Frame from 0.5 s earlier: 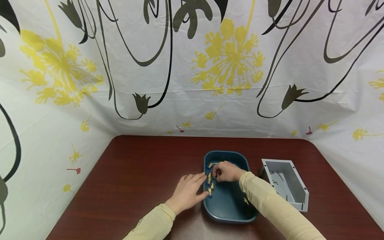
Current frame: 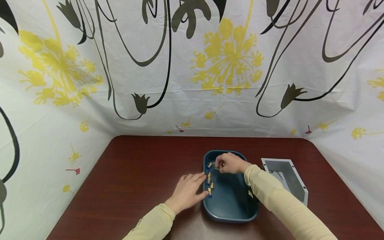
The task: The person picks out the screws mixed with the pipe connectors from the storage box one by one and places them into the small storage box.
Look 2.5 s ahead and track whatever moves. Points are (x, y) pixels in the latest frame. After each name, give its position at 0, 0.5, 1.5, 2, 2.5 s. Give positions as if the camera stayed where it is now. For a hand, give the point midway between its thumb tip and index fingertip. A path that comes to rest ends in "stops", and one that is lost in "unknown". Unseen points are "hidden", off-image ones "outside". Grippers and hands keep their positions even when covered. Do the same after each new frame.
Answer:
small silver screw: (217, 168) (227, 162) (257, 157) (270, 161) (273, 164)
right hand: (222, 169) (232, 163) (262, 159) (275, 162) (280, 165)

